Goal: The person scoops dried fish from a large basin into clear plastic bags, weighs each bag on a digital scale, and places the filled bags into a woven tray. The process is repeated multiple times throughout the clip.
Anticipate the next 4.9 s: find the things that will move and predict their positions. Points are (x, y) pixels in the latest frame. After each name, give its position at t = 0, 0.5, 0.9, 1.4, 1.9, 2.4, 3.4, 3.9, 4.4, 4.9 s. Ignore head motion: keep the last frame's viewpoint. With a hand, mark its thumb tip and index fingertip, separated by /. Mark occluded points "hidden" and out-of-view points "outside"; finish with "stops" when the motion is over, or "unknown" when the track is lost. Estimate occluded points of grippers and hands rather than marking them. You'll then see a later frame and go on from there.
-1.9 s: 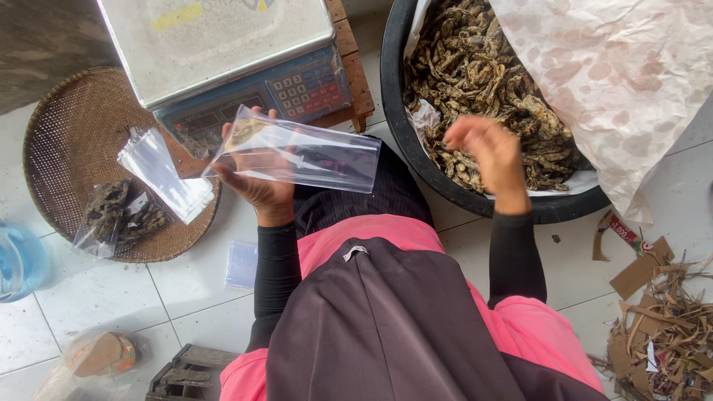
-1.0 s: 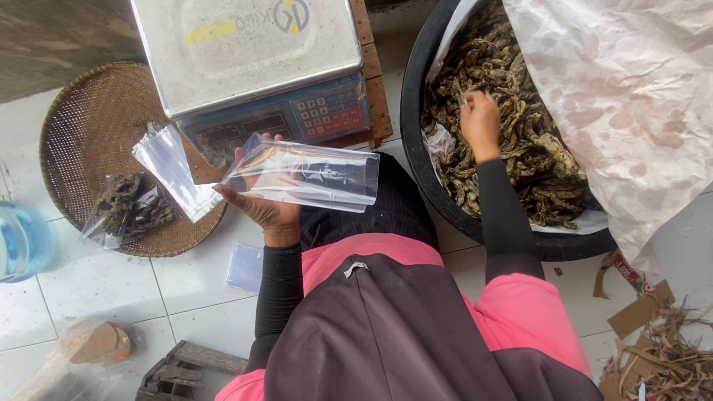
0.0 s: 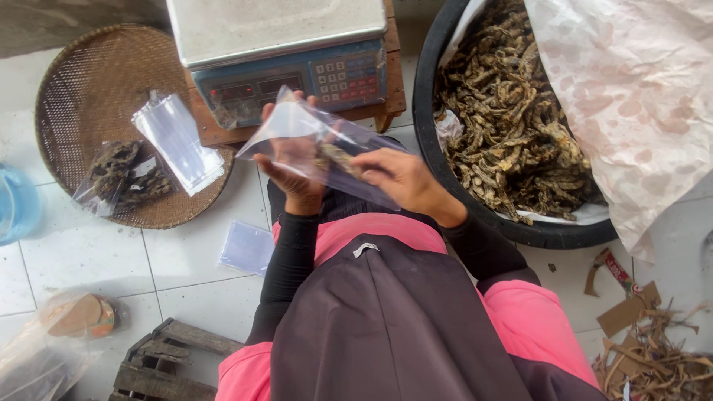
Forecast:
clear plastic bag: (323, 150) (319, 154) (307, 148) (308, 145) (328, 142) (327, 143) (414, 126) (420, 148) (416, 140) (399, 128)
dried fish piece: (341, 159) (308, 153) (297, 146) (298, 142) (315, 142) (321, 146) hidden hidden hidden hidden
dried fish piece: hidden hidden hidden (464, 86) (451, 152) (393, 158) (410, 126) hidden hidden hidden
left hand: (257, 158)/(270, 102) (230, 158)/(251, 111) (219, 152)/(242, 107) (220, 147)/(242, 104) (240, 151)/(261, 104) (254, 163)/(263, 108) (365, 121)/(378, 101) (368, 128)/(380, 121) (366, 128)/(386, 129) (344, 126)/(369, 124)
right hand: (366, 178)/(356, 159) (439, 173)/(420, 163) (446, 94)/(451, 83) (462, 95)/(468, 77) (472, 152)/(474, 143) (409, 171)/(402, 155) (427, 145)/(434, 135) (421, 163)/(402, 141) (423, 161)/(395, 128) (550, 91)/(551, 75)

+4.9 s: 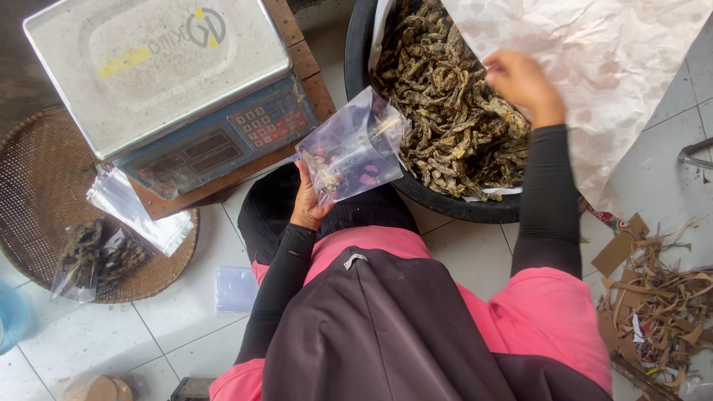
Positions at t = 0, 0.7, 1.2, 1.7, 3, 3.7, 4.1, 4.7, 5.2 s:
clear plastic bag: (352, 148) (358, 151) (365, 143) (364, 152) (367, 179) (349, 166) (346, 166) (348, 160) (345, 157)
stained white paper sheet: (590, 61) (590, 61) (590, 61) (590, 61) (590, 61) (540, 79) (603, 64) (616, 81) (638, 80)
dried fish piece: hidden (483, 90) (482, 85) (466, 94) (363, 195) hidden hidden hidden hidden
left hand: (297, 162)/(323, 152) (298, 167)/(326, 156) (308, 162)/(328, 150) (309, 170)/(326, 159) (314, 174)/(338, 162) (299, 183)/(318, 168) (296, 183)/(315, 170) (301, 176)/(320, 166) (297, 174)/(317, 163)
right hand: (486, 78)/(484, 61) (483, 93)/(484, 84) (495, 97)/(502, 93) (478, 108)/(486, 103) (384, 188)/(368, 178) (526, 124)/(525, 117) (593, 94)/(606, 101) (613, 116)/(624, 110) (643, 126)/(676, 104)

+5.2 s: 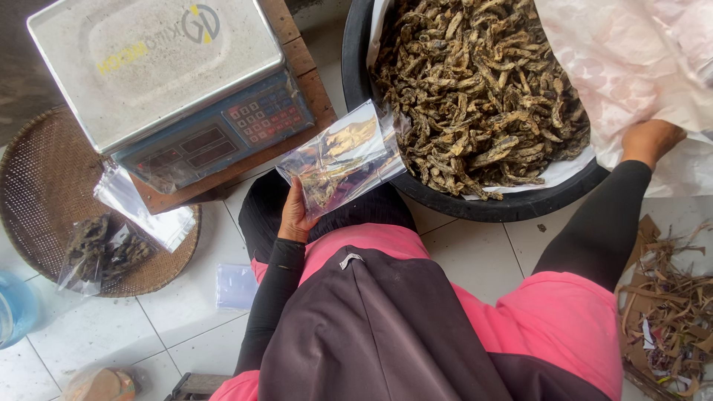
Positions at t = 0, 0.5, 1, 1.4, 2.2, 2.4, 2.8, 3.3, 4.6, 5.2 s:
clear plastic bag: (343, 159) (339, 157) (336, 158) (330, 156) (344, 152) (347, 153) (334, 161) (350, 174) (328, 186) (339, 186)
stained white paper sheet: (641, 72) (637, 67) (615, 63) (615, 63) (615, 63) (615, 63) (615, 63) (615, 63) (567, 101) (598, 108)
dried fish piece: hidden hidden hidden (510, 41) (455, 92) (425, 130) (420, 142) (391, 165) hidden hidden
left hand: (294, 178)/(315, 166) (286, 179)/(309, 163) (283, 181)/(305, 167) (279, 181)/(302, 165) (292, 171)/(312, 160) (295, 173)/(308, 160) (282, 185)/(297, 162) (305, 183)/(316, 170) (279, 198)/(305, 183) (289, 194)/(312, 183)
right hand: (649, 119)/(684, 95) (606, 123)/(636, 93) (510, 73)/(509, 47) (501, 70)/(500, 55) (480, 99)/(474, 92) (455, 131)/(443, 122) (450, 141)/(435, 133) (415, 157)/(400, 150) (485, 156)/(496, 128) (620, 185)/(604, 181)

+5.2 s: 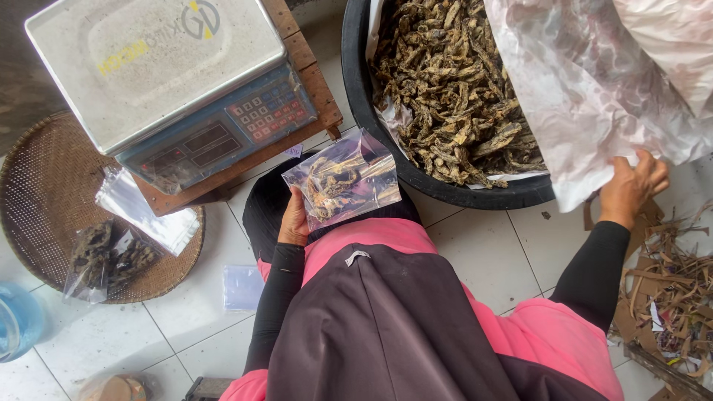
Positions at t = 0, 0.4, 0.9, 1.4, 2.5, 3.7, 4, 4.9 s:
clear plastic bag: (342, 178) (336, 175) (326, 175) (344, 168) (341, 171) (359, 159) (355, 176) (330, 153)
dried fish piece: hidden hidden (493, 81) (472, 128) (346, 169) hidden hidden hidden
dried fish piece: hidden hidden hidden hidden hidden (431, 141) (361, 173) hidden
left hand: (292, 188)/(314, 176) (284, 192)/(312, 177) (277, 193)/(305, 177) (291, 181)/(314, 168) (306, 176)/(317, 159) (315, 171)/(324, 152) (317, 173)/(331, 159) (280, 176)/(293, 163)
right hand: (624, 167)/(608, 164) (579, 115)/(569, 108) (494, 86)/(494, 76) (494, 129)/(483, 118) (366, 160)/(354, 146) (460, 144)/(457, 135) (383, 168)/(375, 156) (430, 63)/(440, 47)

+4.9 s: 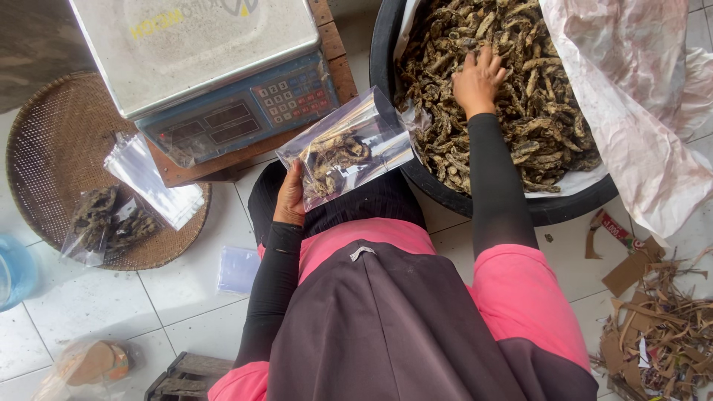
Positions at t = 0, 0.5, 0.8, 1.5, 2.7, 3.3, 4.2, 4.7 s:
clear plastic bag: (348, 147) (352, 145) (366, 132) (375, 130) (386, 160) (387, 162) (393, 178) (360, 172)
dried fish piece: hidden (479, 89) (467, 88) (452, 90) (402, 178) (385, 170) hidden hidden
left hand: (296, 162)/(309, 152) (301, 159)/(313, 149) (316, 145)/(328, 135) (326, 139)/(338, 128) (343, 156)/(356, 143) (343, 157)/(358, 143) (343, 168)/(357, 160) (318, 176)/(331, 163)
right hand: (458, 72)/(471, 58) (481, 89)/(492, 84) (482, 88)/(489, 80) (465, 94)/(481, 86) (413, 169)/(399, 143) (405, 174)/(404, 164) (417, 191)/(388, 178) (479, 135)/(454, 127)

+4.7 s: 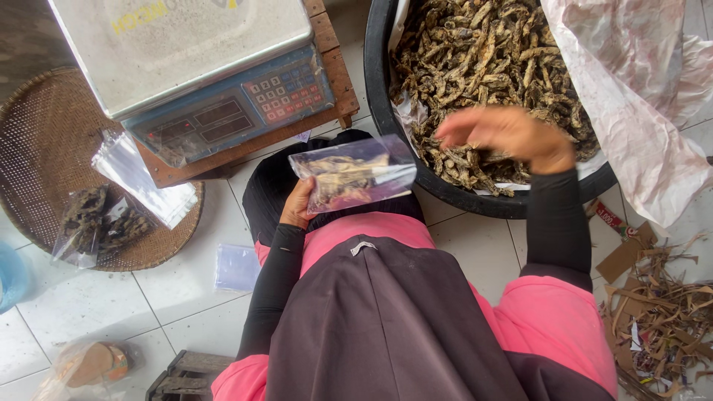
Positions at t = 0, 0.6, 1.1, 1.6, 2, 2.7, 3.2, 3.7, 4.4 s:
clear plastic bag: (353, 173) (330, 160) (354, 151) (373, 162) (366, 162) (344, 156) (343, 156) (373, 146) (360, 162)
dried fish piece: hidden (489, 56) (479, 104) (408, 151) hidden hidden hidden hidden hidden
dried fish piece: hidden hidden hidden hidden hidden hidden (498, 58) (468, 118) (363, 135)
left hand: (311, 178)/(324, 164) (284, 175)/(307, 160) (303, 164)/(321, 152) (332, 165)/(340, 151) (328, 164)/(336, 147) (300, 173)/(314, 160) (299, 173)/(313, 158) (328, 156)/(337, 137) (320, 165)/(333, 151)
right hand: (472, 136)/(448, 128) (489, 64)/(494, 64) (501, 112)/(496, 111) (433, 147)/(425, 143) (407, 166)/(390, 140) (481, 56)/(488, 45) (496, 61)/(499, 51) (491, 118)/(493, 108) (416, 138)/(402, 131)

